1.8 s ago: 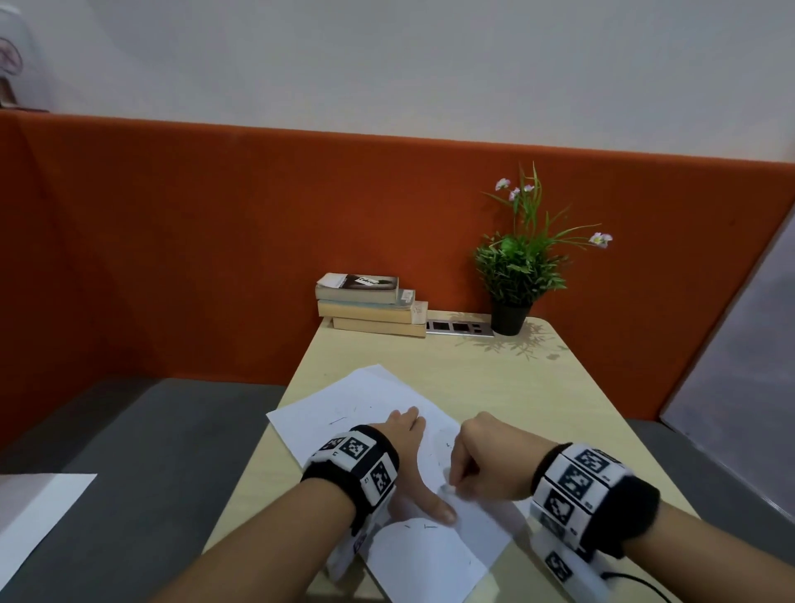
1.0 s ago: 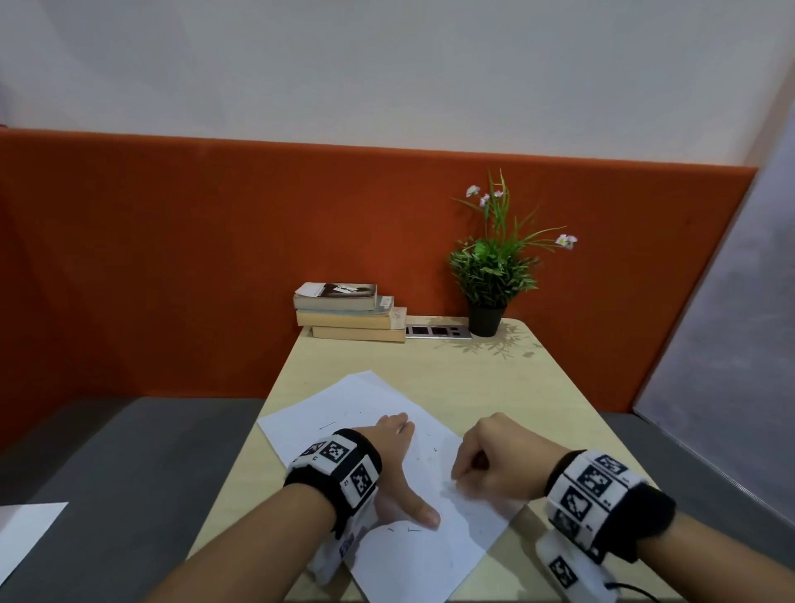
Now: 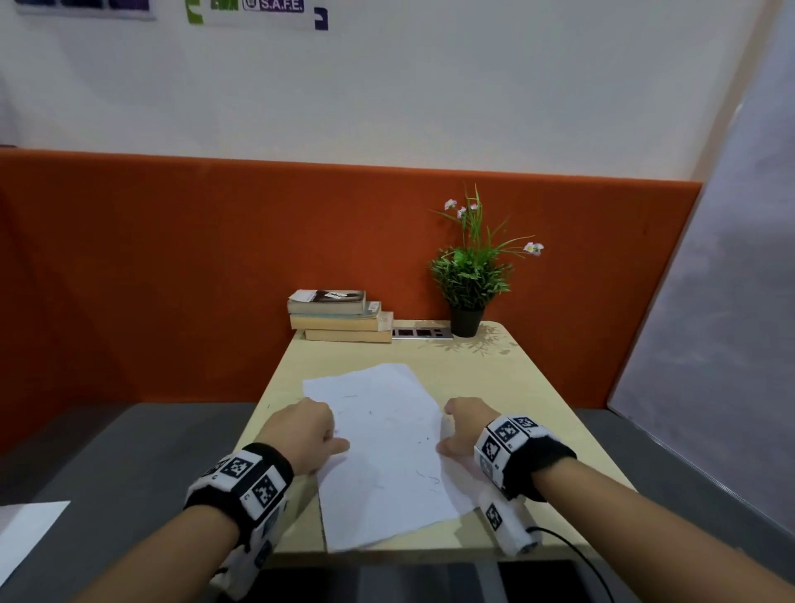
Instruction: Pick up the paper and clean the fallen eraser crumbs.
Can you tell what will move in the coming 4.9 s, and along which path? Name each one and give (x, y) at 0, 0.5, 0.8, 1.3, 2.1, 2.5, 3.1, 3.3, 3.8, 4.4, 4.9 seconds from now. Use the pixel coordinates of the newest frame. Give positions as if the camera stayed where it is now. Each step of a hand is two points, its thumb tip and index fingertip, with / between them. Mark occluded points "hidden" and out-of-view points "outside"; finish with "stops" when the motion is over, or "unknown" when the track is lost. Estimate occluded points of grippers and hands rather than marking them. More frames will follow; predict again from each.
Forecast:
white sheet of paper: (385, 448) (399, 501) (429, 556) outside outside outside outside outside outside outside outside
left hand: (339, 436)/(314, 448) (343, 470)/(309, 470) (359, 525)/(330, 520) outside outside outside outside outside outside outside outside
right hand: (436, 441)/(451, 413) (454, 510)/(466, 460) (493, 580)/(498, 490) outside/(543, 592) outside outside outside outside outside outside outside

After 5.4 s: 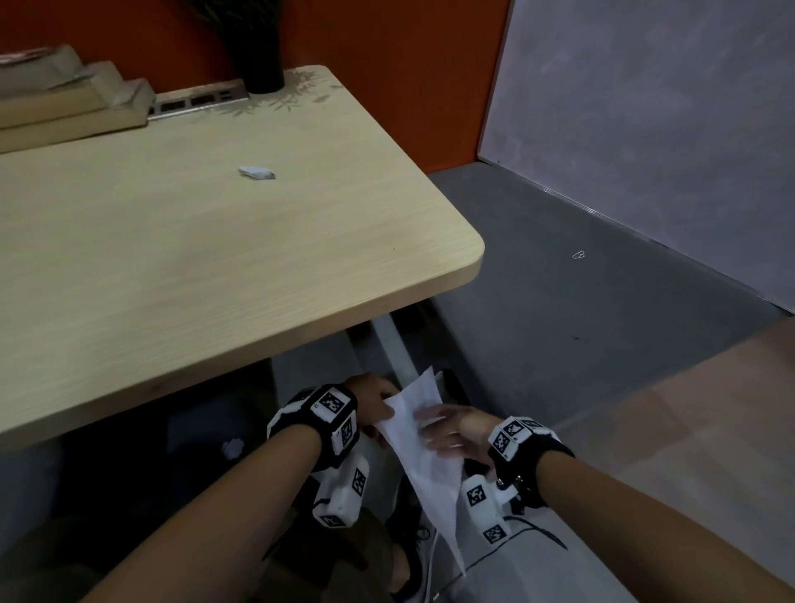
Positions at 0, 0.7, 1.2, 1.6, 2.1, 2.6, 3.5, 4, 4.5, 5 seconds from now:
white sheet of paper: (426, 454) (427, 445) (431, 444) (421, 457) (417, 443) (426, 454) (418, 445) (418, 448) (418, 448) (405, 457)
left hand: (387, 411)/(396, 410) (389, 399)/(406, 396) (391, 397)/(405, 392) (382, 404)/(392, 395) (376, 395)/(391, 387) (377, 411)/(391, 402) (364, 421)/(380, 414) (369, 411)/(384, 401) (380, 396)/(391, 391) (402, 341)/(415, 346)
right hand: (427, 437)/(414, 421) (456, 447)/(445, 435) (422, 424)/(410, 418) (424, 418)/(410, 409) (426, 456)/(412, 448) (437, 421)/(427, 405) (411, 441)/(403, 427) (448, 432)/(445, 429) (442, 453)/(430, 437) (418, 432)/(403, 420)

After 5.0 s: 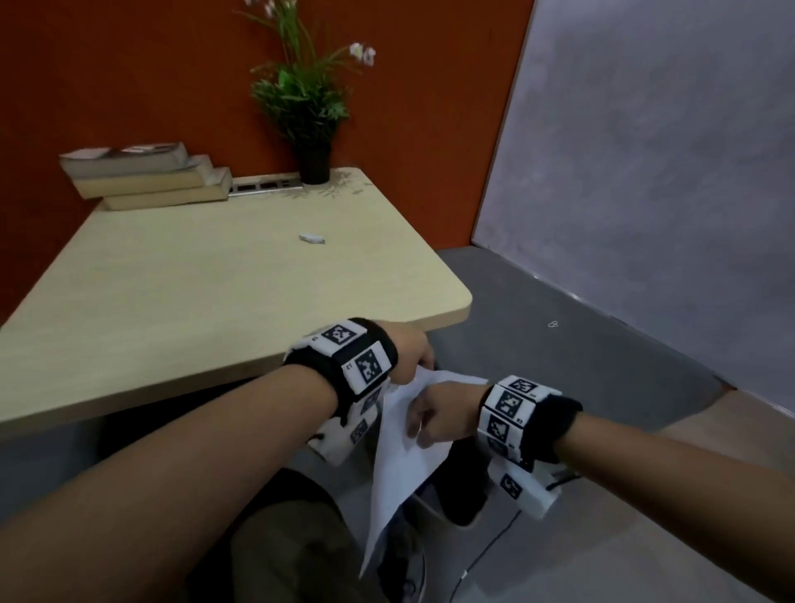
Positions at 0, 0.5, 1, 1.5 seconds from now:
white sheet of paper: (407, 454) (320, 306) (212, 237) (199, 265)
left hand: (411, 362)/(421, 364) (226, 241)/(250, 237) (118, 259)/(121, 252) (127, 311)/(103, 286)
right hand: (418, 437)/(405, 431) (294, 297)/(289, 305) (223, 262)/(226, 243) (253, 288)/(275, 275)

